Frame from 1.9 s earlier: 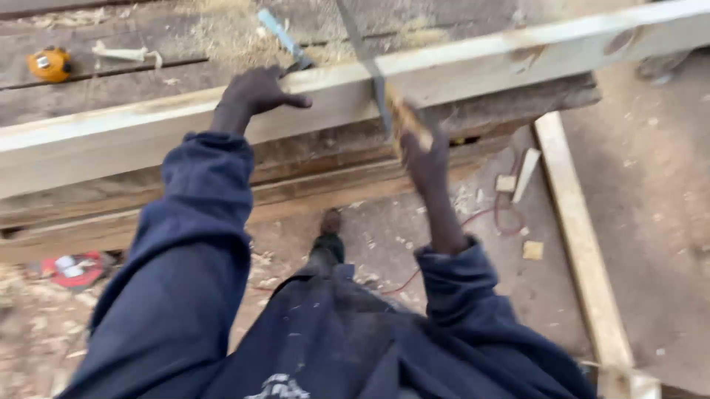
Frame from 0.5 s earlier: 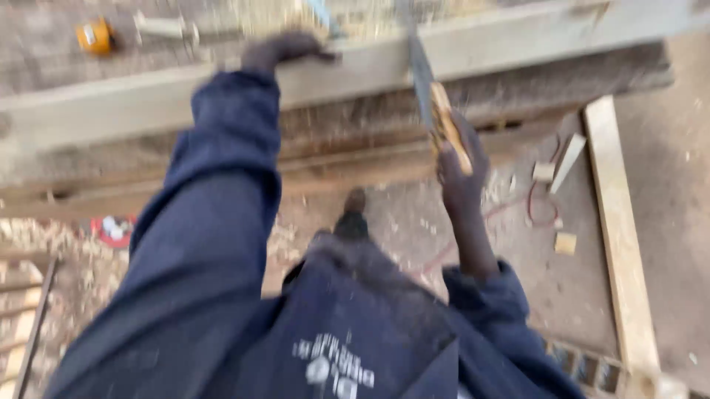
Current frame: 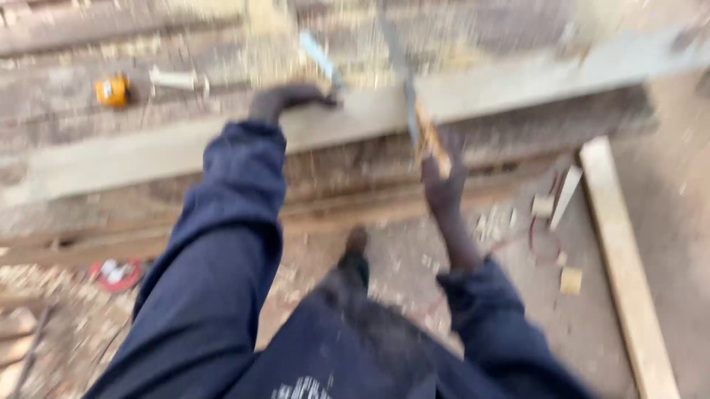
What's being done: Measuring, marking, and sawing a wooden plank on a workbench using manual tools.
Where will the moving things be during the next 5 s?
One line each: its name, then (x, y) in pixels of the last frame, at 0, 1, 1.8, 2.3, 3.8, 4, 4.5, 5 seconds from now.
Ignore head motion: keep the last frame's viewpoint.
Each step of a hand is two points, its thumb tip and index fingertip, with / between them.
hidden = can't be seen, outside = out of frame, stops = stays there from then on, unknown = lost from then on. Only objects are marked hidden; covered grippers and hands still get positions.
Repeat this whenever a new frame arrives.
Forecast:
hand saw with wooden handle: (409, 98) (409, 109) (411, 115) (403, 113) (411, 121) (416, 138) (409, 107) (416, 135)
long pale wooden plank: (372, 113) (370, 133) (373, 145) (362, 143) (366, 128) (368, 129) (362, 122) (369, 126)
left hand: (344, 103)/(323, 90) (344, 163)/(342, 111) (290, 188)/(264, 130) (287, 184)/(267, 130) (291, 159)/(258, 104) stops
right hand: (427, 153)/(438, 131) (435, 145)/(433, 123) (435, 159)/(438, 131) (422, 166)/(430, 142) (436, 164)/(446, 138) (440, 190)/(444, 163) (430, 154)/(434, 128) (436, 196)/(442, 174)

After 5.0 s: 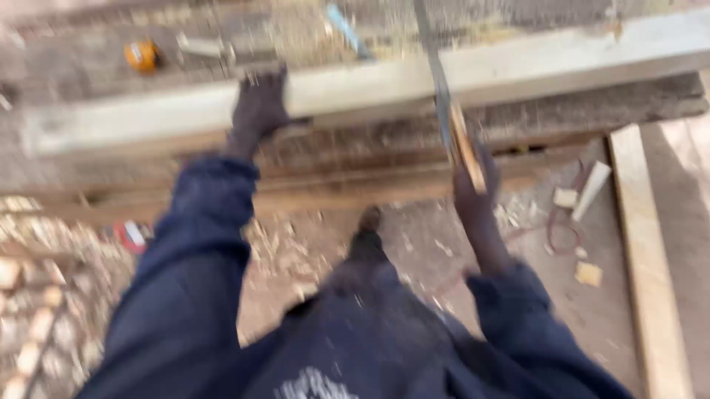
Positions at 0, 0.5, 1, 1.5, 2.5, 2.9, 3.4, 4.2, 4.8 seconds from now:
hand saw with wooden handle: (443, 98) (460, 192) (429, 66) (431, 72) (435, 77) stops
long pale wooden plank: (394, 89) (384, 94) (382, 81) (375, 89) (381, 93) stops
left hand: (309, 124)/(282, 63) (310, 128)/(280, 69) (301, 111)/(281, 58) (310, 116)/(276, 53) (178, 71)/(209, 68) (318, 125)/(273, 71) (310, 126)/(282, 77) (310, 125)/(296, 63) (308, 125)/(295, 64)
right hand: (460, 164)/(468, 141) (487, 265)/(500, 239) (450, 125)/(459, 100) (455, 131)/(455, 101) (453, 127)/(455, 98) (455, 131)/(458, 99) (455, 136)/(460, 104) stops

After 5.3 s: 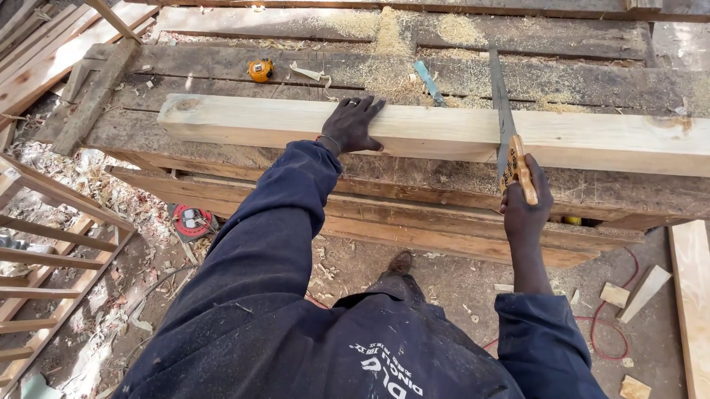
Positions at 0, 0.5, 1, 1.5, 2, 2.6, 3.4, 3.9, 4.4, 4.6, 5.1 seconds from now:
right hand: (516, 185)/(528, 155) (517, 183)/(528, 153) (517, 184)/(528, 154) (516, 184)/(528, 155) (517, 183)/(529, 154) (518, 184)/(531, 155) (608, 177)/(615, 140) (592, 195)/(578, 167) (590, 169)/(593, 150) (512, 180)/(537, 161) (511, 179)/(534, 159)

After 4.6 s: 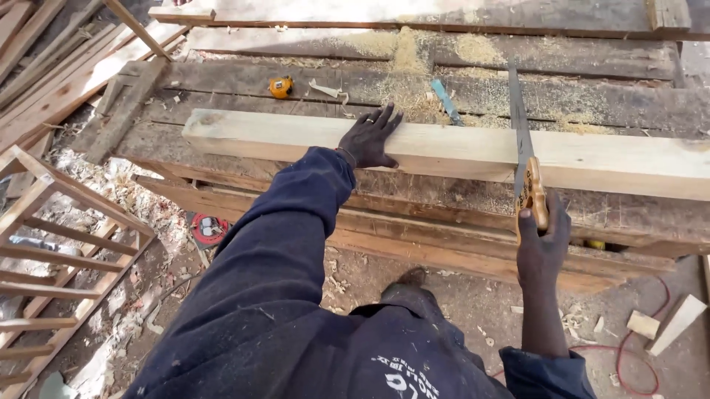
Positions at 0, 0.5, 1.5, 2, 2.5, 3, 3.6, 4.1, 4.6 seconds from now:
right hand: (528, 208)/(555, 190) (528, 206)/(552, 187) (528, 208)/(548, 190) (536, 213)/(555, 207) (621, 105)/(639, 95) (525, 207)/(533, 190) (518, 206)/(543, 182) (522, 213)/(544, 188) (525, 211)/(545, 188)

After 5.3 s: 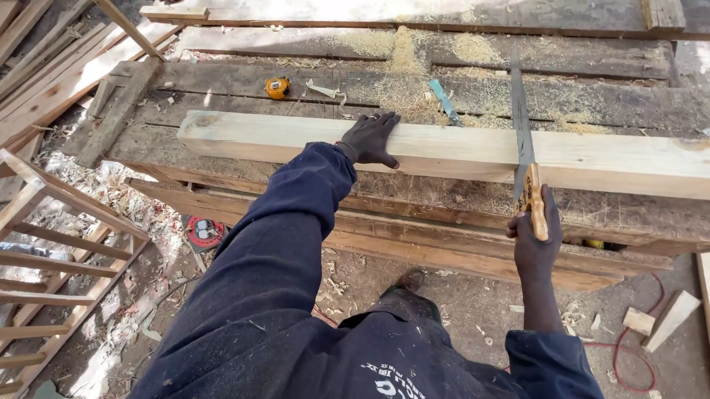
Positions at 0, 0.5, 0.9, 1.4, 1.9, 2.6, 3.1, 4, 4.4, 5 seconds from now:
hand saw with wooden handle: (526, 153) (525, 152) (526, 152) (526, 155) (526, 154) (527, 224) (533, 296) (524, 158) (521, 178) (519, 209)
right hand: (527, 215)/(547, 190) (525, 214)/(547, 189) (527, 214)/(548, 188) (526, 215)/(547, 189) (525, 209)/(548, 185) (543, 281)/(563, 263) (545, 381)/(566, 354) (528, 212)/(544, 187) (524, 238)/(549, 221) (530, 274)/(550, 256)

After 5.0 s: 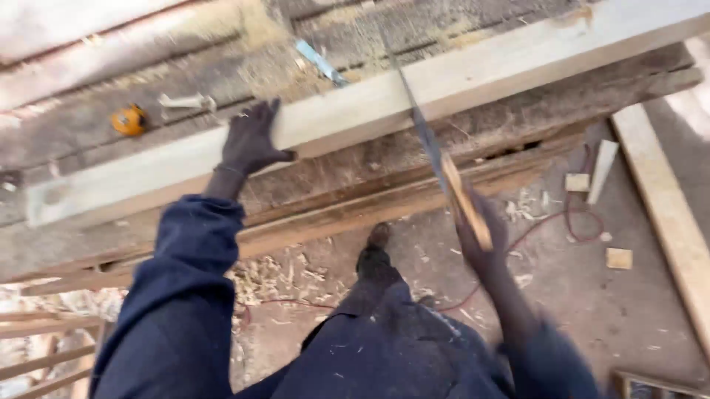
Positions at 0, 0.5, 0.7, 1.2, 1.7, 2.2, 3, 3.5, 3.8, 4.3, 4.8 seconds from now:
hand saw with wooden handle: (430, 146) (433, 122) (431, 124) (419, 100) (415, 96) (471, 201) (476, 217) (485, 241) (422, 93) (418, 104) (461, 198)
long pale wooden plank: (366, 109) (378, 126) (377, 128) (366, 110) (386, 105) (382, 106) (373, 96) (372, 107) (381, 105) (376, 106) (372, 102)
left hand: (294, 155)/(276, 95) (312, 188)/(291, 128) (311, 183)/(293, 126) (292, 156)/(291, 121) (386, 105)/(363, 79) (391, 98)/(360, 91) (388, 97)/(360, 84) (382, 95)/(352, 92) (389, 102)/(359, 78) (394, 108)/(364, 82) (386, 97)/(356, 88)
right hand: (459, 214)/(471, 188) (459, 191)/(468, 162) (458, 185)/(467, 156) (464, 159)/(461, 133) (456, 156)/(455, 131) (523, 268)/(524, 240) (522, 284)/(524, 253) (531, 313)/(530, 279) (449, 127)/(447, 102) (461, 156)/(460, 136) (500, 259)/(502, 232)

